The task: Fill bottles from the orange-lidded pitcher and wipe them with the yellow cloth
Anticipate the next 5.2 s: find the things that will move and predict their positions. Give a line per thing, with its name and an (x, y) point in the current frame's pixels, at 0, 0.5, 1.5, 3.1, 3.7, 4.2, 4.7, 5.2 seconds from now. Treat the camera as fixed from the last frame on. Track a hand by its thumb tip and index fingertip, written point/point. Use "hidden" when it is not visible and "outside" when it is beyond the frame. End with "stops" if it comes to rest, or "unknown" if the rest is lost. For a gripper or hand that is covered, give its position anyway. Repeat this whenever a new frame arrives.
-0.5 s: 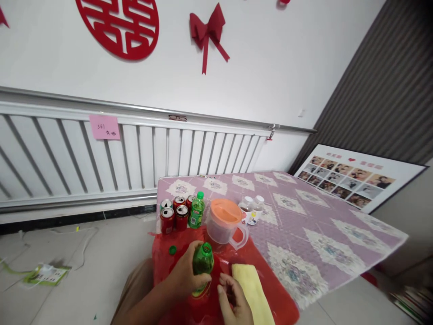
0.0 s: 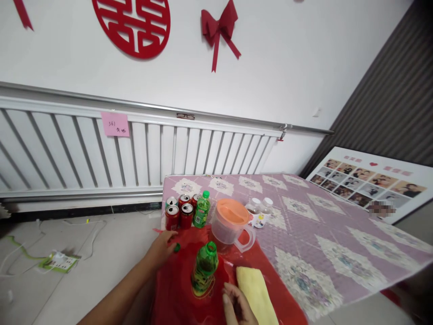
green plastic bottle: (204, 268) (204, 268) (204, 268) (204, 268) (209, 258) (212, 259) stops
green bottle cap: (177, 247) (177, 248) hidden (267, 272) (224, 247) (211, 245) stops
left hand: (175, 243)/(180, 234) (174, 254)/(180, 250) unknown

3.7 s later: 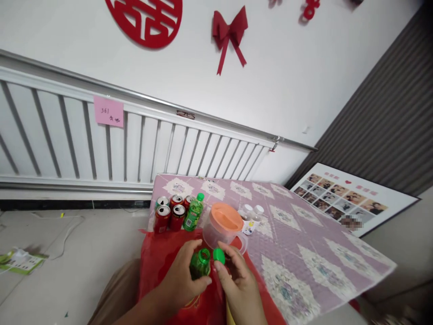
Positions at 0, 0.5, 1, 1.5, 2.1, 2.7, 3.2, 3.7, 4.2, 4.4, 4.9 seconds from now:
green plastic bottle: (200, 265) (202, 266) (202, 269) (202, 270) (198, 271) (196, 270) (195, 277) (194, 277) (195, 275) (194, 275) (192, 265)
green bottle cap: (219, 255) (206, 253) (205, 254) (205, 255) (204, 256) (203, 257) (200, 257) stops
folded yellow cloth: (230, 315) (230, 315) (230, 315) (230, 315) (230, 315) (230, 315) (242, 323) outside (239, 296) (239, 276) (198, 300)
left hand: (201, 278)/(201, 244) (203, 274)/(207, 255) (203, 275)/(207, 255) (202, 273)/(206, 258) (200, 274)/(206, 255) (200, 274)/(204, 255) (201, 275)/(202, 256) (201, 274)/(201, 254) (198, 281)/(197, 243) (193, 286)/(193, 245) (196, 281)/(197, 252)
right hand: (217, 260)/(217, 244) (208, 257)/(201, 243) unknown

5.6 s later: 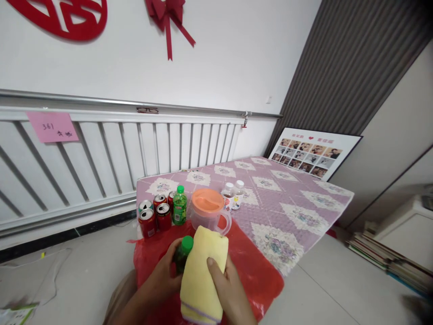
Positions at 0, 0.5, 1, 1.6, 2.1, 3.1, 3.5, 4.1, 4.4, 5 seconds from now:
green plastic bottle: (182, 258) (185, 264) (185, 267) (183, 268) (183, 267) (181, 268) stops
folded yellow cloth: (204, 275) (212, 282) (210, 276) (211, 276) (206, 286) (206, 279) (207, 284) (203, 289) (205, 287) (203, 263)
left hand: (191, 273)/(187, 240) (184, 277)/(184, 237) (183, 272)/(186, 244) (179, 273)/(184, 243) (180, 273)/(184, 243) (177, 277)/(185, 242) (177, 276)/(185, 240) (174, 274)/(180, 241) (182, 270)/(181, 242) (175, 275)/(181, 244)
right hand: (211, 255)/(209, 246) (215, 265)/(219, 248) (209, 251)/(203, 250) (213, 250)/(211, 234) (207, 266)/(204, 257) (205, 257)/(200, 253) (206, 261)/(203, 254) (204, 266)/(200, 262) (206, 266)/(203, 258) (204, 242)/(199, 244)

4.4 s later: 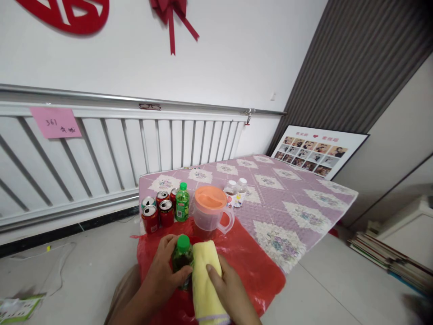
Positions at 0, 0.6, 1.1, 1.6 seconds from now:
folded yellow cloth: (208, 283) (207, 259) (207, 282) (205, 274)
right hand: (208, 262)/(205, 254) (207, 239)/(201, 240) (206, 259)/(203, 255) (207, 248)/(203, 241)

